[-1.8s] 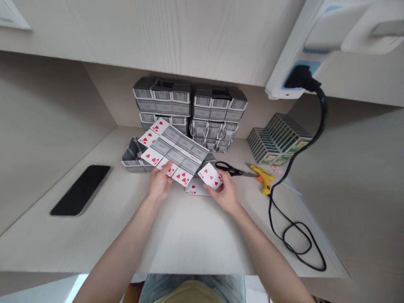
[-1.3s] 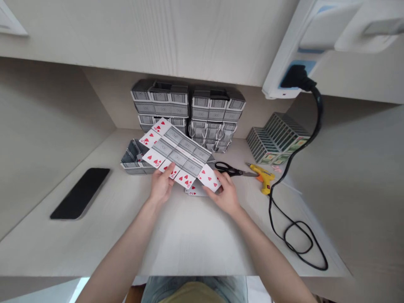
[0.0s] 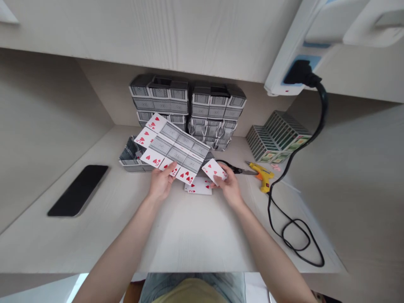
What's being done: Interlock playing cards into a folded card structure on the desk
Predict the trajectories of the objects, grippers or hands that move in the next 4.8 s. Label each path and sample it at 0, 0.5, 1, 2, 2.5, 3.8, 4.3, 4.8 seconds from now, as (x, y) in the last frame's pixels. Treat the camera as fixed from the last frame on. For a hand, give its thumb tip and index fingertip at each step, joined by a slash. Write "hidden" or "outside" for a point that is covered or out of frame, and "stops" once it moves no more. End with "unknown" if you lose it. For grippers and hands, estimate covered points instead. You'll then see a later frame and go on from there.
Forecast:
three of hearts card: (215, 172) (215, 173) (204, 184) (206, 182) (201, 182) (205, 175) (205, 176) (209, 171)
left hand: (178, 164)/(173, 160) (173, 162)/(168, 157) (173, 163)/(168, 157) (172, 162)/(167, 157) stops
right hand: (215, 176)/(218, 165) (213, 181)/(218, 167) (204, 194)/(204, 178) (205, 191)/(207, 175) (201, 192)/(203, 177) (204, 183)/(207, 173) (205, 183)/(207, 174) (207, 179)/(212, 166)

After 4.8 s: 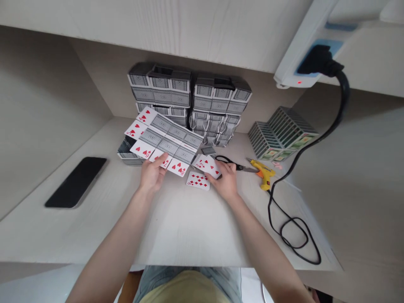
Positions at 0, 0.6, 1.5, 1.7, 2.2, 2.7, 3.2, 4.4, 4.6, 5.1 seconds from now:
three of hearts card: (209, 167) (200, 183) hidden hidden hidden hidden hidden (223, 187) (223, 187) hidden
nine of diamonds card: hidden hidden hidden hidden hidden hidden hidden (234, 161) (225, 161) (204, 173)
right hand: (207, 175)/(212, 162) (199, 193)/(198, 177) (204, 188)/(192, 182) (197, 194)/(189, 189) (198, 187)/(198, 174) (201, 184)/(193, 178) (215, 173)/(214, 166) (225, 168)/(229, 172) (222, 168)/(227, 163) (209, 175)/(205, 172)

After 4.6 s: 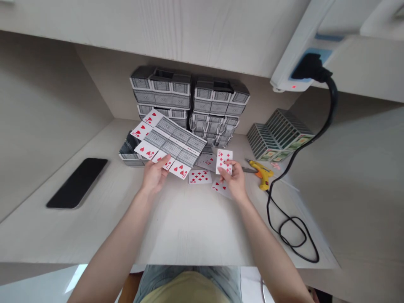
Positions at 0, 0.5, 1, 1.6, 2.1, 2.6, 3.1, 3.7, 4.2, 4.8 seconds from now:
woven playing card panel: (170, 143) (170, 145) (174, 146) (183, 148) (185, 149) stops
nine of diamonds card: (224, 162) (204, 174) (205, 176) (207, 183) (210, 182) (210, 181) (210, 183) (211, 179) stops
left hand: (172, 157)/(167, 152) (173, 157)/(168, 152) (175, 159)/(171, 154) (182, 162)/(179, 158) (185, 164)/(182, 161) (183, 163)/(180, 158) (187, 165)/(184, 162) stops
right hand: (222, 169)/(226, 164) (209, 176)/(205, 172) (209, 177)/(203, 175) (209, 178)/(204, 175) (212, 175)/(207, 175) (212, 175)/(207, 174) (211, 175)/(208, 177) (209, 177)/(209, 182) stops

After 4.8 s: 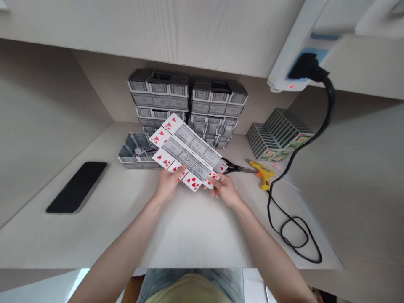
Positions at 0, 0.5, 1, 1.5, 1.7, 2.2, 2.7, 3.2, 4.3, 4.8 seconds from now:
woven playing card panel: (186, 152) (174, 147) (166, 143) (162, 142) (162, 142) (158, 141) stops
nine of diamonds card: (211, 179) (203, 171) (197, 166) (195, 164) (195, 164) (193, 162) (190, 158) stops
ten of diamonds card: hidden hidden (199, 179) (203, 173) (204, 172) (203, 174) (205, 175) (215, 165) stops
left hand: (187, 167)/(184, 164) (179, 162)/(175, 159) (172, 159)/(168, 158) (170, 157)/(165, 156) (170, 158)/(165, 156) (165, 156)/(161, 154) (163, 155)/(158, 154) stops
right hand: (209, 177)/(209, 181) (207, 183)/(209, 166) (202, 184)/(203, 171) (206, 179)/(205, 172) (210, 176)/(206, 176) (209, 176)/(210, 181) (212, 176)/(212, 185) (224, 168)/(221, 163) (207, 179)/(201, 179) (201, 198)/(199, 184)

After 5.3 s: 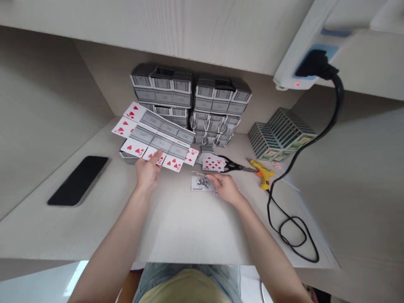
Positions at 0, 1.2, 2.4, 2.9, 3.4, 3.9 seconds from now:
woven playing card panel: (155, 137) (161, 142) stops
eight of diamonds card: (203, 175) (183, 194) stops
two of diamonds card: hidden hidden (212, 186) (208, 207) stops
right hand: (209, 178)/(205, 179) (219, 182)/(220, 178) (221, 168)/(220, 173) (217, 168)/(216, 178) (208, 176)/(210, 185) (217, 174)/(212, 164)

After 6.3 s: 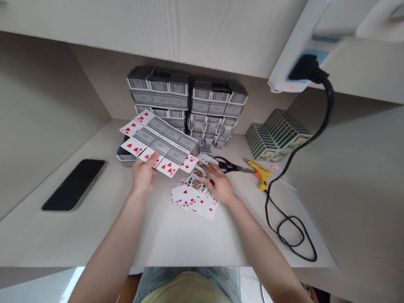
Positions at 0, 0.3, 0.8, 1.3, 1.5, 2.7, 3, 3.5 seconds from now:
woven playing card panel: (159, 143) (159, 143) (160, 143) (161, 144) (161, 144) (170, 146) stops
nine of diamonds card: (189, 163) (189, 163) (189, 164) (190, 166) (190, 166) (195, 173) stops
black king card: (199, 179) (195, 192) stops
ten of clubs card: hidden (203, 170) (205, 168) (203, 170) (202, 170) (210, 164) (212, 165) (209, 169)
left hand: (161, 154)/(157, 151) (161, 154)/(156, 151) (162, 155)/(157, 152) (163, 155)/(158, 152) (162, 155)/(158, 152) (169, 158)/(166, 155) stops
right hand: (203, 181)/(201, 170) (213, 175)/(208, 167) (204, 179)/(213, 175) (206, 172)/(211, 178) (205, 172)/(210, 178) (222, 167)/(222, 170) (223, 167)/(223, 170) (218, 170)/(215, 166)

